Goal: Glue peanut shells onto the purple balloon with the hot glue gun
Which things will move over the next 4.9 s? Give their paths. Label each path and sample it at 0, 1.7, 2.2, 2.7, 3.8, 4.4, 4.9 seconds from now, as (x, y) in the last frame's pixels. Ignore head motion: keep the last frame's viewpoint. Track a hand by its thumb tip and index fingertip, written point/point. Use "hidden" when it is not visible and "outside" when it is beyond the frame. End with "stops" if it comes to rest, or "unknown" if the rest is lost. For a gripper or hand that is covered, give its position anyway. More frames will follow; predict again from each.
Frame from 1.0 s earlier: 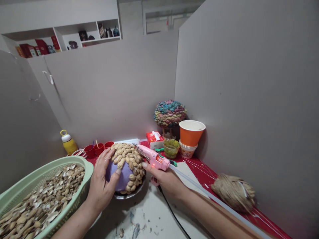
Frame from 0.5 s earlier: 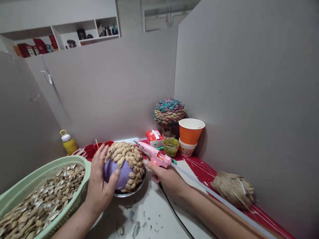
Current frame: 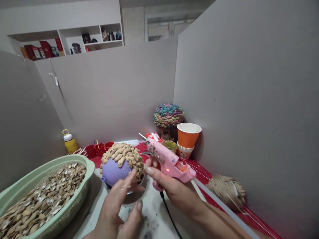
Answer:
pink hot glue gun: (167, 159) hidden (143, 203) (162, 164) (165, 157) (163, 162) (161, 176)
left hand: (135, 202)/(135, 172) (135, 212)/(143, 200) (143, 221)/(145, 210) (151, 227)/outside (118, 210)/(121, 213) (117, 206)/(121, 203) (125, 207)/(122, 208)

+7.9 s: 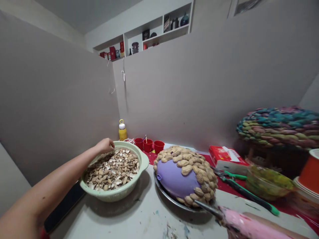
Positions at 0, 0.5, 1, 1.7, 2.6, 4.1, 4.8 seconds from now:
pink hot glue gun: hidden hidden hidden (287, 222) (282, 204) (285, 196) (280, 194)
peanut shell: hidden hidden hidden (225, 216) (206, 197) (197, 169) (200, 173)
left hand: (117, 147)/(116, 145) (119, 152)/(119, 149) (120, 148)/(119, 146) (241, 225)/(210, 209) (213, 201)/(200, 192) (195, 176)/(197, 172) (199, 178)/(202, 173)

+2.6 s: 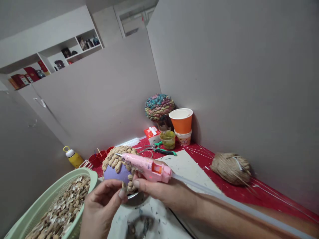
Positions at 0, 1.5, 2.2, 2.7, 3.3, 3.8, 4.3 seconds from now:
pink hot glue gun: (147, 167) (150, 159) stops
peanut shell: (124, 189) (123, 168) (124, 169) (123, 169) (124, 166) stops
left hand: (125, 190)/(123, 187) (122, 174)/(123, 170) (125, 174)/(125, 168) (120, 178)/(121, 173) (122, 173)/(123, 171) (124, 173)/(125, 167) (125, 172)/(125, 167)
right hand: (133, 182)/(134, 183) (138, 170)/(129, 154) (139, 169)/(130, 151) (139, 168)/(131, 155) (139, 168)/(131, 153) (141, 168)/(132, 154) (140, 167)/(135, 163)

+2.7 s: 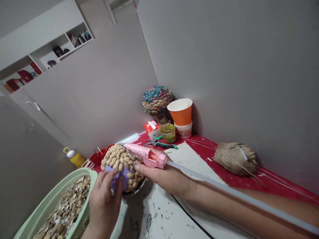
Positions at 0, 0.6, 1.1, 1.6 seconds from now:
left hand: (118, 178)/(119, 173) (120, 173)/(121, 171) (122, 172)/(122, 166) (123, 171)/(123, 166)
right hand: (136, 167)/(127, 154) (136, 167)/(127, 152) (138, 167)/(129, 152) (137, 166)/(132, 162)

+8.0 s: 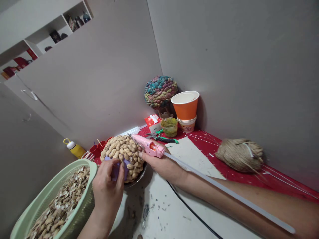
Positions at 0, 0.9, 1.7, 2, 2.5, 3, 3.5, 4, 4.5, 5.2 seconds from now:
pink hot glue gun: (149, 145) (149, 146) (153, 142) (153, 143) (144, 158) (141, 163) (130, 187) (173, 217) (173, 238) (175, 235)
peanut shell: (121, 159) (121, 159) (121, 160) (120, 162) (130, 180) (133, 190) (122, 217) (134, 218) (131, 210) (133, 202)
left hand: (121, 165)/(120, 165) (121, 164)/(119, 164) (121, 168)/(119, 165) (119, 170)/(117, 166) (132, 176)/(129, 176) (131, 180)/(131, 181) (119, 217)/(123, 203) (132, 220)/(133, 206) (130, 209)/(130, 204) (132, 204)/(132, 201)
right hand: (141, 154)/(139, 151) (141, 154)/(141, 151) (143, 150)/(141, 145) (142, 150)/(140, 145) (129, 174)/(131, 169) (126, 182)/(125, 176) (110, 213)/(113, 202) (152, 232)/(163, 226) outside outside

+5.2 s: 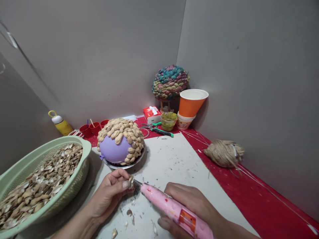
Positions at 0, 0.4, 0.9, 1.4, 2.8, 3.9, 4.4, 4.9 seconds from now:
right hand: (158, 217)/(177, 216) (156, 217)/(174, 215) (152, 212)/(172, 212) (154, 217)/(170, 214) (154, 216)/(174, 212) (152, 213)/(174, 211) (153, 214)/(175, 212) (155, 217)/(175, 214)

